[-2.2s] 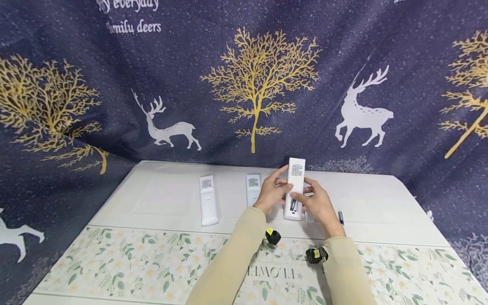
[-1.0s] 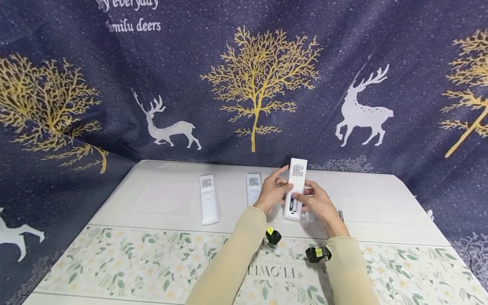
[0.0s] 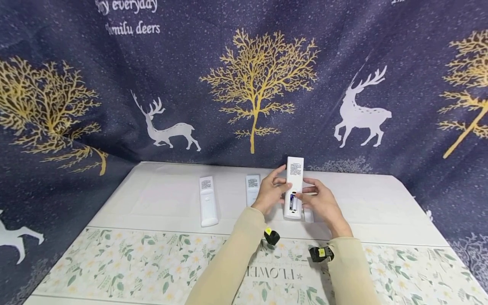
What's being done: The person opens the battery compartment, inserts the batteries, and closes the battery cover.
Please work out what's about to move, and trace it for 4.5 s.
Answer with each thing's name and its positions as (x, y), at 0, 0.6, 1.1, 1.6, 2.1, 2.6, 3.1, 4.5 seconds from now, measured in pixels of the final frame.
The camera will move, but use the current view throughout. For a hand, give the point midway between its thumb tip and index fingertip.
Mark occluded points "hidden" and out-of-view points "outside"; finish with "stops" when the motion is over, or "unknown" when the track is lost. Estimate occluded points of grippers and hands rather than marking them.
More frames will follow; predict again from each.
blue and black battery: (340, 218) (340, 218) (340, 218) (340, 220) (339, 217) (333, 211) (315, 207) (294, 202)
right hand: (301, 188) (319, 190) (339, 203) (343, 222) (342, 224) (334, 213) (315, 207) (295, 208)

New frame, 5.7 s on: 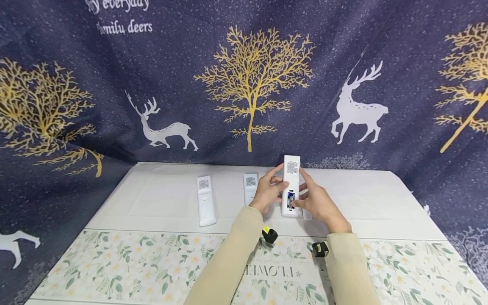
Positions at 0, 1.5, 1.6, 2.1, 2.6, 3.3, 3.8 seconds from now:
white battery cover: (307, 214) (306, 208) (306, 208) (308, 207) (306, 195) (293, 200) (291, 201)
right hand: (296, 186) (305, 209) (305, 209) (307, 205) (307, 191) (295, 194) (294, 195)

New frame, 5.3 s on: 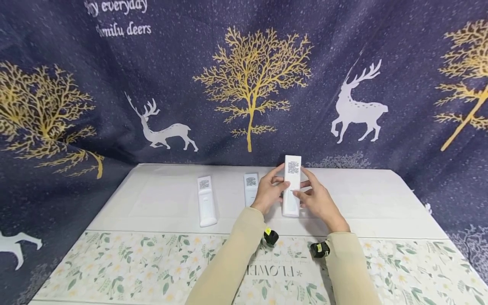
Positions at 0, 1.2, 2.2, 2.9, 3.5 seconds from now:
white remote control: (292, 186) (303, 201) (305, 207) (306, 210) hidden
white battery cover: (291, 202) (302, 216) (304, 221) (305, 223) hidden
left hand: (286, 173) (299, 188) (300, 192) (301, 193) unknown
right hand: (298, 180) (310, 191) (309, 199) (309, 201) unknown

